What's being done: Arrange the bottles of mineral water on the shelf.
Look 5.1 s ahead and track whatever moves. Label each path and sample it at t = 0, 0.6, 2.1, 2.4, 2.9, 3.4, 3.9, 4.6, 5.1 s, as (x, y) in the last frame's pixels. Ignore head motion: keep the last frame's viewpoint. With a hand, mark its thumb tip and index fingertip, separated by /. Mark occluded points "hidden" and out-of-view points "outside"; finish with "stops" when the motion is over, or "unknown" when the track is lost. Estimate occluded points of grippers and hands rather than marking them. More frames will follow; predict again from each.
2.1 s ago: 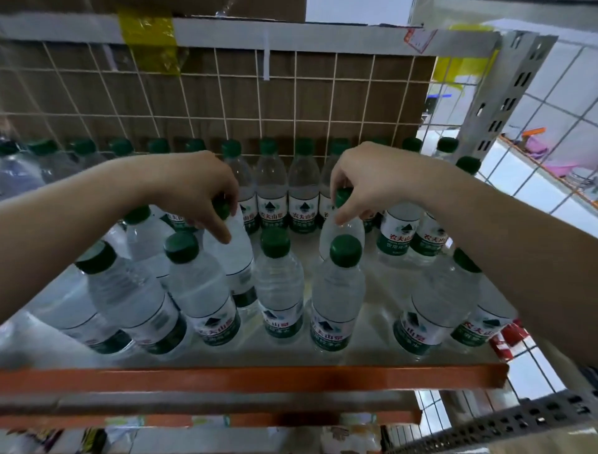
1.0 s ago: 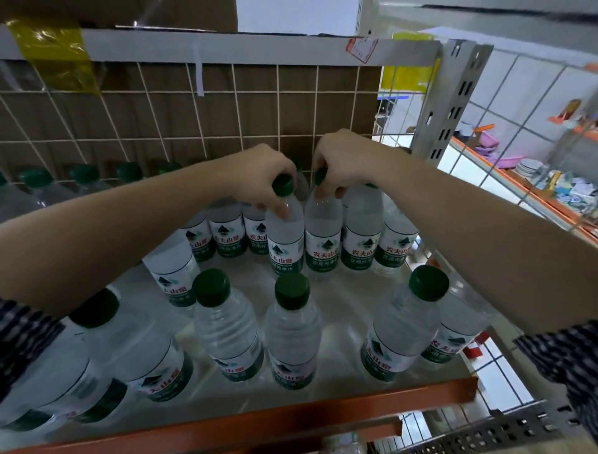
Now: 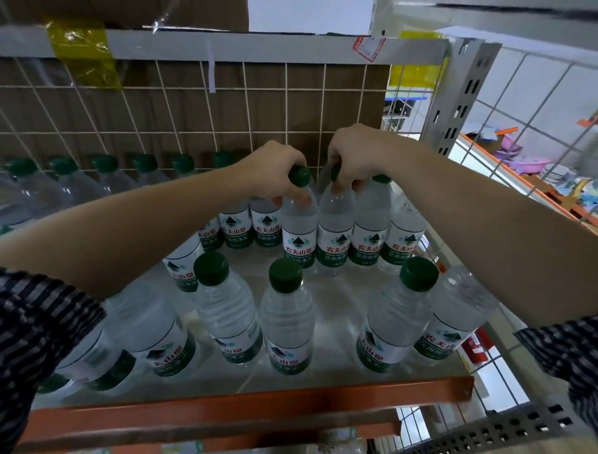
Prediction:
green-capped water bottle: (183, 257) (183, 257) (224, 226) (224, 225) (212, 227) stops
green-capped water bottle: (227, 311) (227, 308) (260, 225) (260, 225) (242, 230) stops
green-capped water bottle: hidden hidden hidden hidden hidden outside (56, 253) (121, 226) (68, 227)
green-capped water bottle: (80, 279) (80, 279) (80, 279) (80, 279) (80, 279) (60, 269) (121, 244) (160, 226) (102, 230)
left hand: (311, 199)/(304, 180) (202, 217)/(210, 202) (235, 201)/(226, 185) (238, 200)/(226, 184) (169, 201)/(175, 191) (11, 258)/(33, 235) (80, 226)/(76, 211) (144, 201)/(130, 186) (61, 197)/(90, 186)
right hand: (332, 191)/(333, 176) (203, 271)/(205, 258) (255, 198)/(252, 189) (257, 203)/(252, 191) (195, 191)/(192, 173) (26, 255)/(48, 229) (116, 219)/(138, 209) (165, 202)/(171, 185) (117, 194)/(130, 174)

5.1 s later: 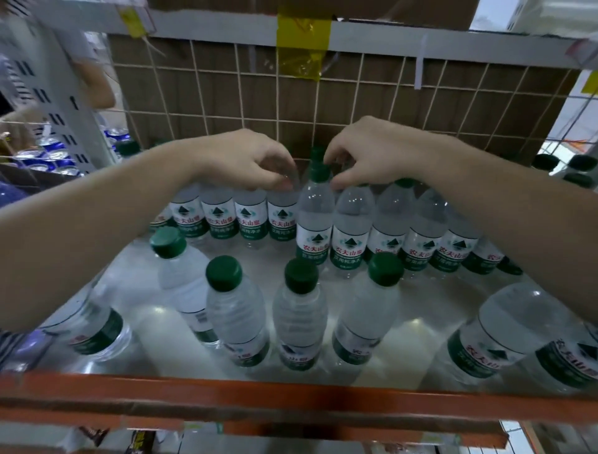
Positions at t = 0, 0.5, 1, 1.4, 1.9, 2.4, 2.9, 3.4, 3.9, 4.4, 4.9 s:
green-capped water bottle: (187, 286) (186, 289) (226, 229) (236, 215) (240, 216) (228, 219) stops
green-capped water bottle: (237, 314) (231, 311) (267, 228) (273, 216) (271, 218) (240, 217) stops
green-capped water bottle: (300, 315) (300, 315) (300, 315) (300, 315) (300, 315) (300, 315) (300, 315) (300, 319) (186, 277) (146, 215) (166, 214)
green-capped water bottle: (367, 309) (367, 309) (367, 309) (367, 309) (367, 309) (367, 309) (367, 309) (363, 315) (250, 274) (179, 214) (204, 215)
left hand: (292, 183)/(302, 174) (176, 276)/(201, 255) (233, 204)/(226, 191) (249, 192)/(235, 175) (247, 193)/(234, 176) (200, 215)/(214, 171) (224, 285)/(241, 260) (323, 310)/(314, 263) (190, 248)/(168, 232) (143, 193)/(130, 180) (168, 187)/(155, 172)
right hand: (328, 184)/(326, 165) (195, 301)/(207, 275) (259, 203)/(265, 193) (266, 191)/(268, 178) (266, 194)/(267, 179) (242, 236)/(255, 227) (259, 259)/(282, 254) (361, 292)/(364, 246) (222, 240)/(237, 212) (142, 180)/(167, 174) (190, 176)/(198, 169)

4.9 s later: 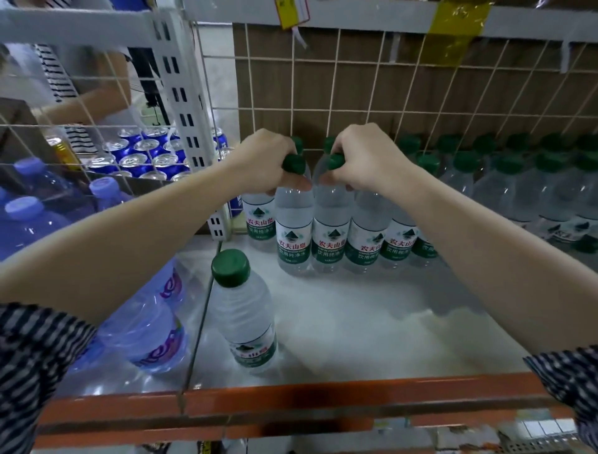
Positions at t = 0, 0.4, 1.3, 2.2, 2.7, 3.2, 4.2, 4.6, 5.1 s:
green-capped water bottle: (243, 311) (243, 311) (243, 311) (247, 225) (253, 211) (263, 217) hidden hidden hidden
left hand: (315, 186)/(290, 172) (315, 186)/(285, 169) (241, 166)/(261, 201) (276, 279)/(246, 248) (273, 262)/(247, 229) (413, 272)/(393, 238) outside outside outside
right hand: (330, 173)/(336, 166) (327, 176)/(338, 169) (322, 258)/(321, 251) (305, 342)/(302, 335) (307, 342)/(302, 331) (465, 309)/(455, 296) outside outside outside

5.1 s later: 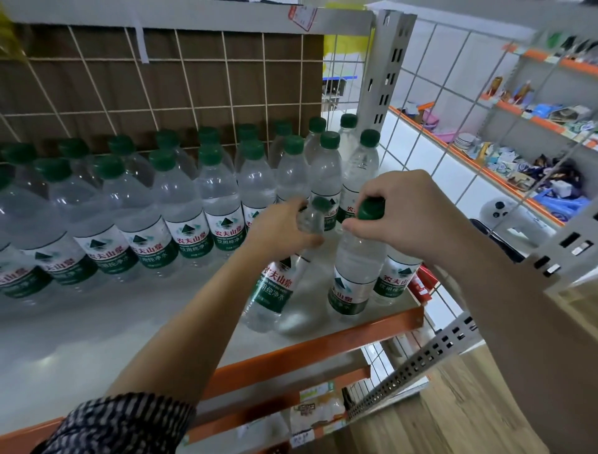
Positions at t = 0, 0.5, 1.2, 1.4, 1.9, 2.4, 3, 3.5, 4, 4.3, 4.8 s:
green-capped water bottle: (285, 267) (277, 234) (348, 202) (351, 201) (348, 221) (348, 221) (348, 221) (348, 221) hidden hidden hidden
green-capped water bottle: (358, 260) (331, 223) (380, 202) (381, 202) (389, 208) (389, 208) (389, 208) (389, 208) hidden hidden hidden
green-capped water bottle: (400, 264) (400, 264) (400, 264) (400, 264) (400, 264) (353, 246) (304, 217) (304, 223) (289, 250) hidden hidden
left hand: (327, 237)/(314, 206) (303, 193)/(288, 181) (363, 179)/(340, 159) (355, 176)/(340, 163) (349, 184)/(328, 170) (278, 301)/(264, 282) (257, 313)/(252, 306) (256, 311)/(252, 303) outside/(61, 453) outside outside
right hand: (341, 220)/(357, 219) (331, 198)/(336, 184) (378, 176)/(372, 160) (373, 175)/(373, 157) (396, 176)/(408, 163) (341, 213)/(349, 189) (282, 184)/(295, 157) (298, 189)/(302, 162) (141, 405)/(130, 402) outside outside

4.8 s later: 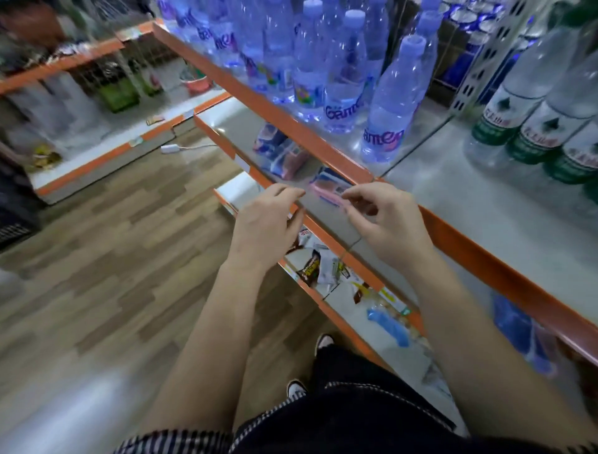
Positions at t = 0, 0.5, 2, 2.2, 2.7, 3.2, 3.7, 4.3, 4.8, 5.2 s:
blue Ganten water bottle: hidden hidden (417, 30) (420, 30) (423, 34) (425, 20) stops
blue Ganten water bottle: hidden hidden (452, 48) (454, 48) (456, 51) (457, 10) stops
blue Ganten water bottle: hidden hidden (371, 42) (371, 42) (371, 42) (371, 42) (386, 45) (402, 56) stops
blue Ganten water bottle: (392, 103) (392, 103) (392, 103) (392, 103) (392, 103) (392, 103) (416, 87) (438, 73) stops
left hand: (301, 207)/(302, 191) (354, 5)/outside (435, 6)/outside (442, 8)/outside (442, 10)/outside outside/(395, 10) (398, 13)/(401, 4) (420, 23)/(418, 7) (430, 21)/outside (430, 20)/outside
right hand: (346, 206)/(341, 193) outside (466, 11)/(482, 11) (463, 12)/(484, 6) (469, 12)/(491, 6) (403, 5)/(413, 46) (428, 32)/(438, 35) (447, 25)/(463, 28) stops

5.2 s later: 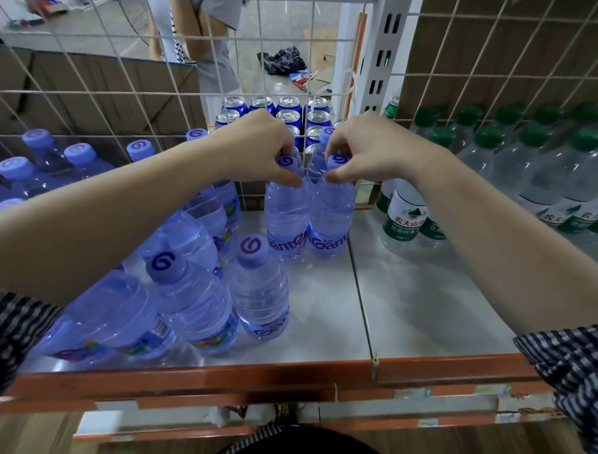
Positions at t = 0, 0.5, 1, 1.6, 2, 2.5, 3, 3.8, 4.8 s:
blue Ganten water bottle: hidden hidden (144, 174) (144, 164) (179, 166) (182, 164) (188, 164) (164, 156) (164, 156)
blue Ganten water bottle: (219, 185) (219, 185) (219, 185) (210, 159) (233, 173) (233, 176) (237, 178) hidden hidden
blue Ganten water bottle: hidden hidden (141, 222) (141, 222) (141, 222) (141, 222) (141, 222) (159, 210) (184, 194)
blue Ganten water bottle: hidden hidden (202, 193) (202, 193) (202, 193) (202, 193) (202, 193) (226, 197) (242, 206)
left hand: (307, 180)/(275, 161) (300, 186)/(272, 163) (192, 88)/(194, 85) (157, 155)/(167, 142) (201, 155)/(199, 137) (211, 158)/(179, 138) (204, 153)/(193, 137) (155, 186)/(147, 164) (194, 187)/(171, 165)
right hand: (324, 174)/(333, 168) (323, 172)/(331, 165) (238, 107)/(243, 105) (200, 149)/(208, 132) (231, 151)/(229, 139) (226, 145)/(221, 135) (234, 145)/(234, 139) (190, 176)/(202, 163) (212, 183)/(224, 166)

